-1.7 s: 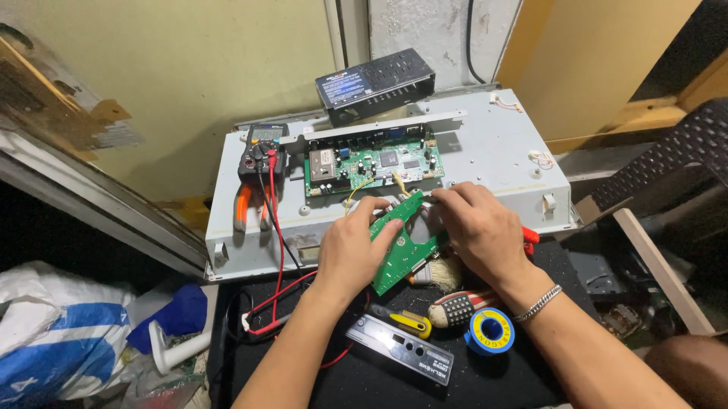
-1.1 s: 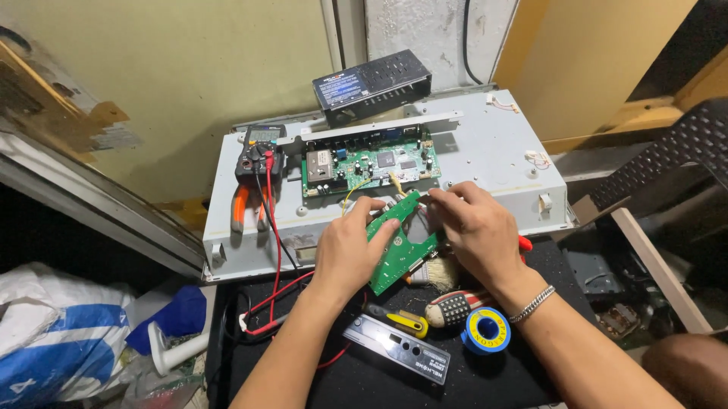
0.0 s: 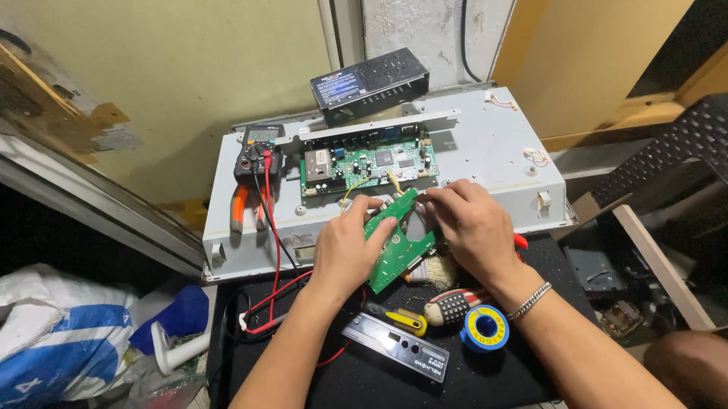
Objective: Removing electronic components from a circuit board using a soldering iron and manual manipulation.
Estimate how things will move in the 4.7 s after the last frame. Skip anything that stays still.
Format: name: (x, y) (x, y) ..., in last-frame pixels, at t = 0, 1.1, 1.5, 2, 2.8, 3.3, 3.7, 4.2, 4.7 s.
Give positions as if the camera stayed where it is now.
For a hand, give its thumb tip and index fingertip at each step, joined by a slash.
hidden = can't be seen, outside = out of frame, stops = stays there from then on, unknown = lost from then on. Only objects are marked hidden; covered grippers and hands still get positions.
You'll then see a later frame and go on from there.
green notched circuit board: (397, 244) (353, 196) (399, 215) (394, 219) (399, 218) stops
red utility knife: (519, 241) (485, 191) (488, 188) (470, 194) (545, 238) (543, 240) (541, 242) (468, 217) (481, 192)
left hand: (393, 222)/(378, 208) (346, 190)/(320, 163) (389, 243)/(390, 213) (397, 250)/(384, 184) (400, 252)/(384, 184) (407, 252)/(391, 194) (408, 252)/(398, 209) (410, 255)/(386, 179) (411, 255)/(384, 176)
right hand: (431, 204)/(428, 197) (471, 183)/(470, 176) (475, 180)/(475, 171) (459, 188)/(458, 175) (447, 199)/(444, 191) (447, 207)/(441, 199) (444, 208)/(439, 200) (447, 205)/(444, 192) (475, 185)/(467, 174)

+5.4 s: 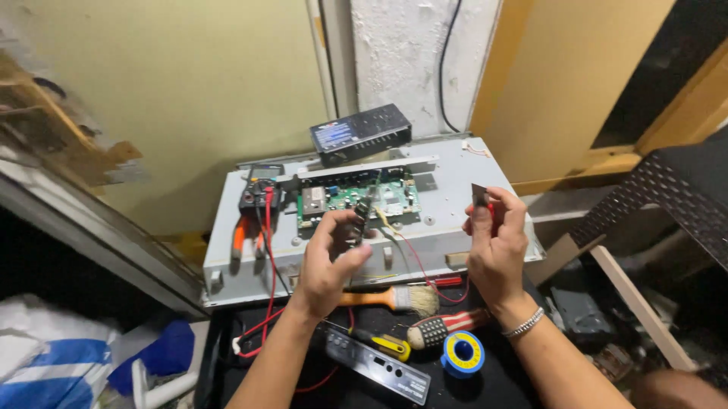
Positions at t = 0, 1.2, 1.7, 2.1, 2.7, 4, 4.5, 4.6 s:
green notched circuit board: (363, 214) (313, 218) (383, 245) (386, 262) (383, 263) (375, 264) stops
red utility knife: (487, 208) (428, 218) (460, 205) (453, 208) (455, 211) (415, 241) stops
left hand: (368, 254)/(360, 221) (275, 209)/(321, 189) (394, 279)/(374, 222) (388, 291)/(385, 226) (370, 247)/(370, 224) (371, 258)/(353, 236) (370, 266)/(357, 239) (370, 266)/(357, 240)
right hand: (484, 207)/(490, 190) (429, 225)/(431, 214) (462, 211)/(461, 199) (455, 215)/(456, 201) (450, 213)/(453, 199) (415, 250)/(412, 234) (422, 253)/(423, 241) (422, 254)/(423, 243)

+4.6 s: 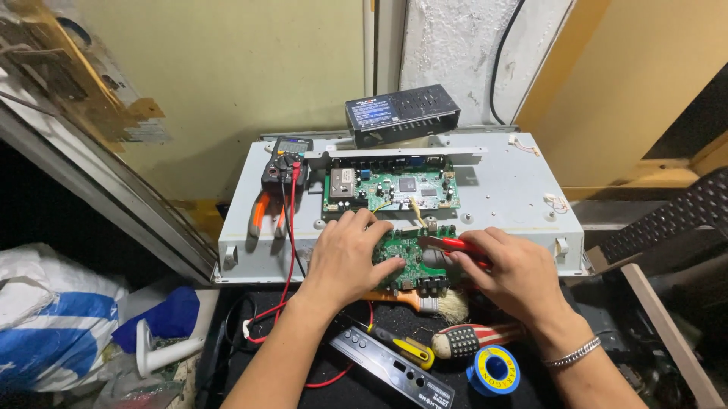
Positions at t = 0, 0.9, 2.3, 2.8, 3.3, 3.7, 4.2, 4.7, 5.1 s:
red utility knife: (457, 245) (461, 247) (466, 244) (476, 239) (468, 243) (472, 242) (457, 242) (538, 279) (536, 281)
right hand: (459, 256)/(462, 243) (466, 256)/(467, 245) (464, 251)/(472, 245) (474, 245)/(482, 238) (468, 251)/(473, 243) (471, 248)/(476, 240) (457, 248)/(445, 230) (453, 245)/(442, 240) (454, 249)/(440, 245)

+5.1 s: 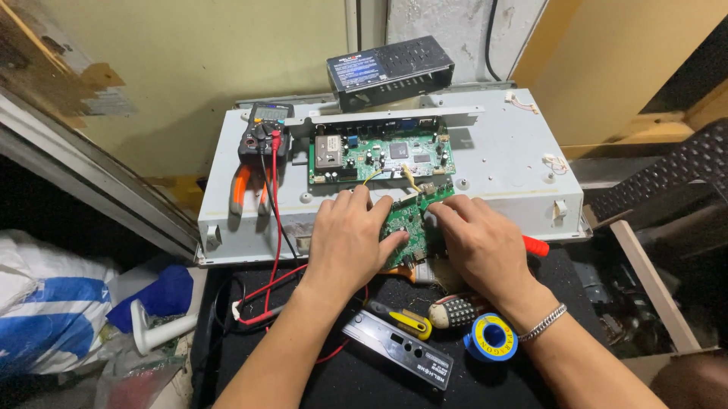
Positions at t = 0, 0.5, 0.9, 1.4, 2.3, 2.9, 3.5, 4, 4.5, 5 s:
green notched circuit board: (409, 227) (410, 226) (411, 228) (411, 228) (416, 244) stops
red utility knife: (535, 247) (533, 247) (535, 246) (544, 242) (514, 173) (492, 158) (469, 170) (470, 176) (472, 182) (472, 182)
blue and yellow solder spool: (491, 337) (491, 337) (491, 337) (491, 337) (491, 337) (468, 297) (384, 198) (364, 189) (416, 211) (424, 247)
left hand: (404, 237)/(388, 201) (402, 237)/(388, 203) (403, 237)/(389, 203) (403, 238)/(388, 204) (450, 252)/(440, 229) (500, 306)/(487, 285) (404, 205)/(394, 180) (388, 197)/(365, 172) (410, 231)/(420, 209) (438, 246)/(438, 229)
right hand: (449, 217)/(434, 213) (448, 216)/(436, 213) (447, 218)/(435, 215) (456, 208)/(443, 201) (508, 176)/(530, 158) (480, 189)/(491, 160) (468, 194)/(470, 170) (462, 194)/(474, 168) (425, 225)/(424, 221) (467, 225)/(470, 233)

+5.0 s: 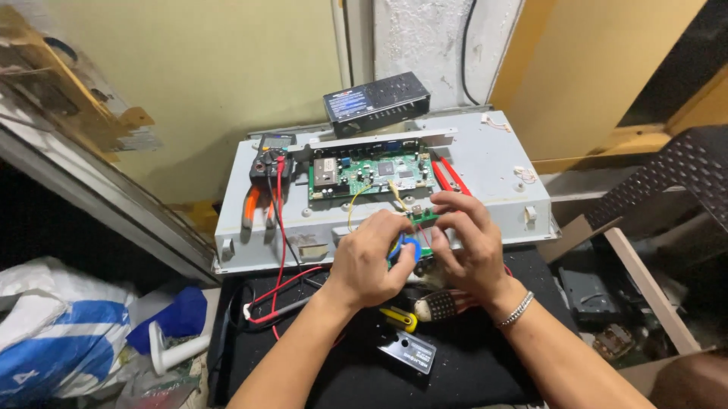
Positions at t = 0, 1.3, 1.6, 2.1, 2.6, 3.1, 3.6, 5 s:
blue and yellow solder spool: (405, 248) (322, 238) (348, 237) (363, 240) (366, 243) (367, 241) (368, 244) (378, 251)
orange-handled soldering iron: hidden (501, 272) (520, 268) (562, 259) (626, 245) (527, 240) (491, 255) (475, 274)
left hand: (414, 245)/(414, 231) (336, 210)/(318, 226) (357, 212)/(352, 215) (372, 219)/(369, 220) (375, 234)/(373, 232) (371, 240)/(365, 233) (363, 239)/(364, 235) (356, 249)/(366, 244)
right hand: (435, 224)/(438, 232) (520, 277)/(504, 287) (493, 273)/(489, 273) (535, 273)/(525, 271) (658, 268)/(649, 291) (544, 241)/(533, 235) (504, 250)/(493, 249) (484, 274)/(482, 266)

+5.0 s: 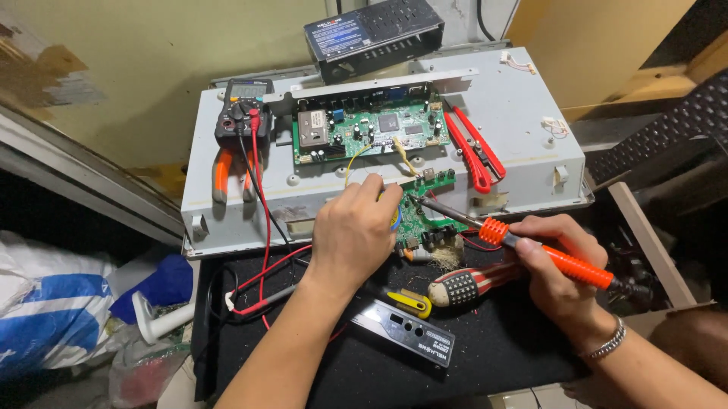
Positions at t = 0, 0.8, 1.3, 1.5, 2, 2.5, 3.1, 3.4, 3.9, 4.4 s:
orange-handled soldering iron: (512, 241) (496, 263) (508, 252) (504, 253) (496, 260) (491, 265) (494, 263) (495, 263) (489, 268) (484, 271)
right hand: (524, 241)/(520, 231) (498, 270)/(499, 259) (515, 256)/(515, 240) (509, 257)/(510, 241) (496, 269)/(505, 253) (490, 274)/(496, 264) (495, 274)/(502, 259) (496, 271)/(503, 256) (487, 278)/(493, 266) (479, 281)/(484, 274)

